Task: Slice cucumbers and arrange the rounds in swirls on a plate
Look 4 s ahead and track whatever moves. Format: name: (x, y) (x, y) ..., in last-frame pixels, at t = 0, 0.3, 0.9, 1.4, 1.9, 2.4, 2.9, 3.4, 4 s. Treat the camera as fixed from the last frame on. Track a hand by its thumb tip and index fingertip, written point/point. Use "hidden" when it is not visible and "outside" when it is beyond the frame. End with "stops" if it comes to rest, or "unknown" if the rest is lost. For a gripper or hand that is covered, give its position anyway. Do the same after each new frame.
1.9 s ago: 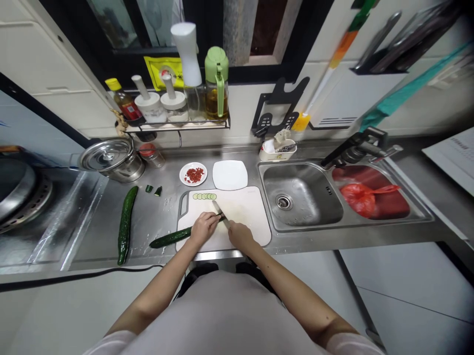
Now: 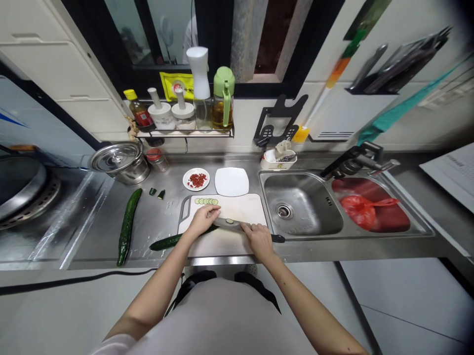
kitchen knife: (233, 225) (237, 229) (236, 226) (237, 224) (238, 219) (238, 212) (226, 218) stops
thin cucumber slice: (230, 221) (228, 223) (217, 204) stops
left hand: (219, 211)/(220, 208) (230, 224)/(230, 223) (216, 204)/(216, 204) (216, 200)/(218, 201) (208, 202)/(210, 202) (217, 221)/(220, 219) (219, 223)/(222, 221) stops
right hand: (249, 232)/(242, 223) (248, 233)/(240, 224) (253, 232)/(247, 224) (254, 231)/(249, 223) (251, 226)/(248, 220) (245, 226)/(244, 224) (234, 230)/(232, 229) stops

